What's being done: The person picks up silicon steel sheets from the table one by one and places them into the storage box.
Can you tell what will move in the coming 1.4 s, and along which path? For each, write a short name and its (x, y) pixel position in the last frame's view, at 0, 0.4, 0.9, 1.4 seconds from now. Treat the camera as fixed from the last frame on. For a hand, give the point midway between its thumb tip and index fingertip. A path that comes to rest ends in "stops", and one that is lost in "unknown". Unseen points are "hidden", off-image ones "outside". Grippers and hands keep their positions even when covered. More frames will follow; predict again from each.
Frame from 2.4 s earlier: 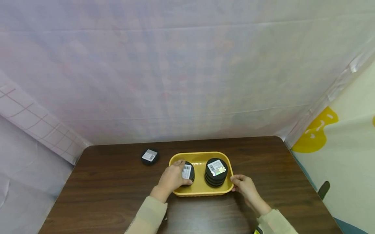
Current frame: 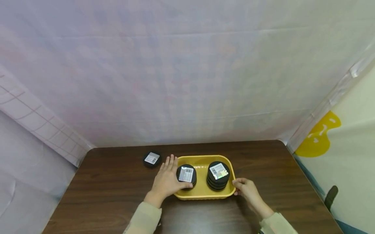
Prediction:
left hand: (182, 170) (176, 170) (166, 172) unknown

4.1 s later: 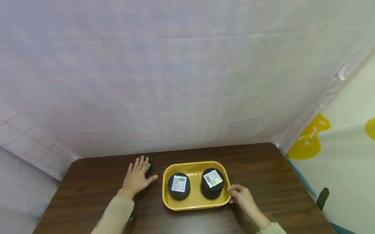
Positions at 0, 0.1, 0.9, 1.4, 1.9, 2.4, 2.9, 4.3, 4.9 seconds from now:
black round disc with barcode label: (145, 166) (145, 166) (145, 166) (145, 167) (145, 167) (144, 166) (145, 168) (156, 169) (162, 170)
left hand: (150, 166) (150, 165) (149, 164) (146, 164) (145, 165) (145, 164) (146, 166) (158, 168) (165, 170)

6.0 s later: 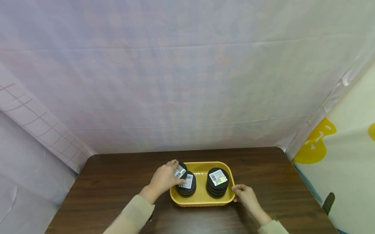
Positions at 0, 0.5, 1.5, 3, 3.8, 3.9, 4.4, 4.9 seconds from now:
black round disc with barcode label: (178, 171) (180, 172) (183, 174) (186, 177) (186, 178) (186, 178) (186, 178) hidden
left hand: (181, 171) (183, 172) (186, 175) (188, 177) stops

